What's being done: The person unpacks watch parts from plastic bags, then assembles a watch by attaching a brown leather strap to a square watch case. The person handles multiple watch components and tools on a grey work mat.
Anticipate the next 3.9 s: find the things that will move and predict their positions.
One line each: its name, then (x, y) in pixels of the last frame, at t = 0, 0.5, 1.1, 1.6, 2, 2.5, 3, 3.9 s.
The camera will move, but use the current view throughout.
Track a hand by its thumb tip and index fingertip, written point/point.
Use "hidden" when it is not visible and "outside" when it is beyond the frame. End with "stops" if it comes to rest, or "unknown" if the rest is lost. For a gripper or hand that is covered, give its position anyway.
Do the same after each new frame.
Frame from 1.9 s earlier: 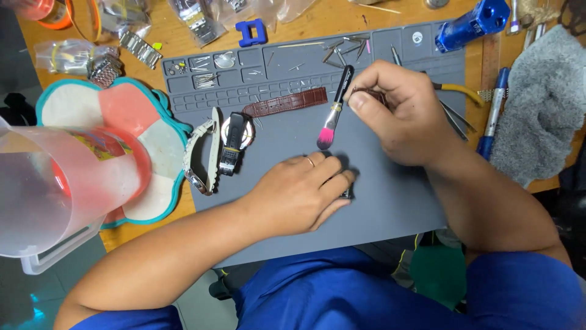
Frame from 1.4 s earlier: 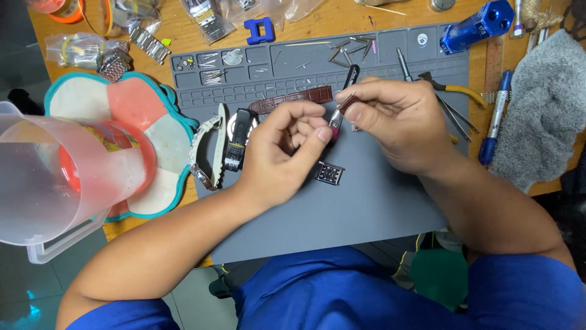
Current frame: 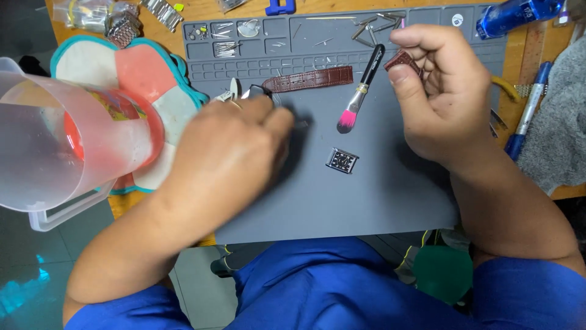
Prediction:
brown leather strap half with buckle: (404, 64) (406, 74) (393, 56) (407, 58) (395, 70) (360, 99) (365, 86) (329, 78)
brown pointed strap half with cream lining: (309, 80) (309, 80) (309, 80) (348, 57) (330, 87) (347, 89) (354, 89) (345, 116)
left hand: (279, 134)/(275, 137) (279, 65)/(281, 61) (299, 53)/(299, 50) (324, 75)/(318, 65) (334, 83)/(349, 81) (346, 96)/(363, 79) (354, 113)/(369, 91) (334, 88)/(347, 87)
right hand: (400, 65)/(398, 37) (385, 72)/(387, 41) (394, 62)/(399, 21) (420, 51)/(401, 31) (407, 62)/(388, 35) (366, 109)/(363, 91) (360, 97)/(371, 56) unknown

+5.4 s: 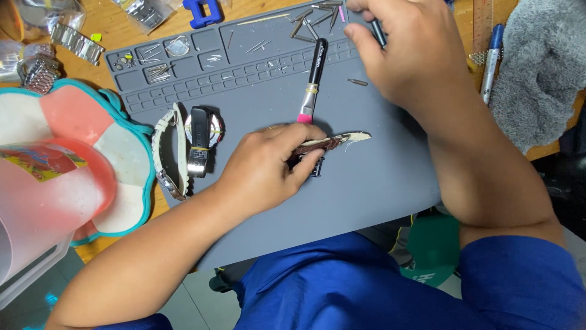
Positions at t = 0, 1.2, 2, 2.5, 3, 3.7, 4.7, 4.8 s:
brown leather strap half with buckle: (318, 145) (295, 126) (280, 135) (295, 132) (287, 140) (276, 126) (276, 133) (276, 134)
brown pointed strap half with cream lining: (341, 139) (324, 124) (313, 126) (327, 115) (329, 117) hidden hidden hidden
slim grey metal screwdriver tool: (378, 33) (370, 32) (370, 32) (376, 32) (382, 32) (368, 58) stops
left hand: (319, 153)/(322, 142) (306, 127)/(297, 127) (302, 130)/(304, 118) (306, 141)/(314, 138) (306, 143)/(316, 143) (299, 123)/(304, 121) (297, 132)/(286, 145) (298, 132)/(283, 145)
right hand: (351, 26)/(355, 12) (333, 100)/(346, 84) (326, 112)/(340, 96) unknown

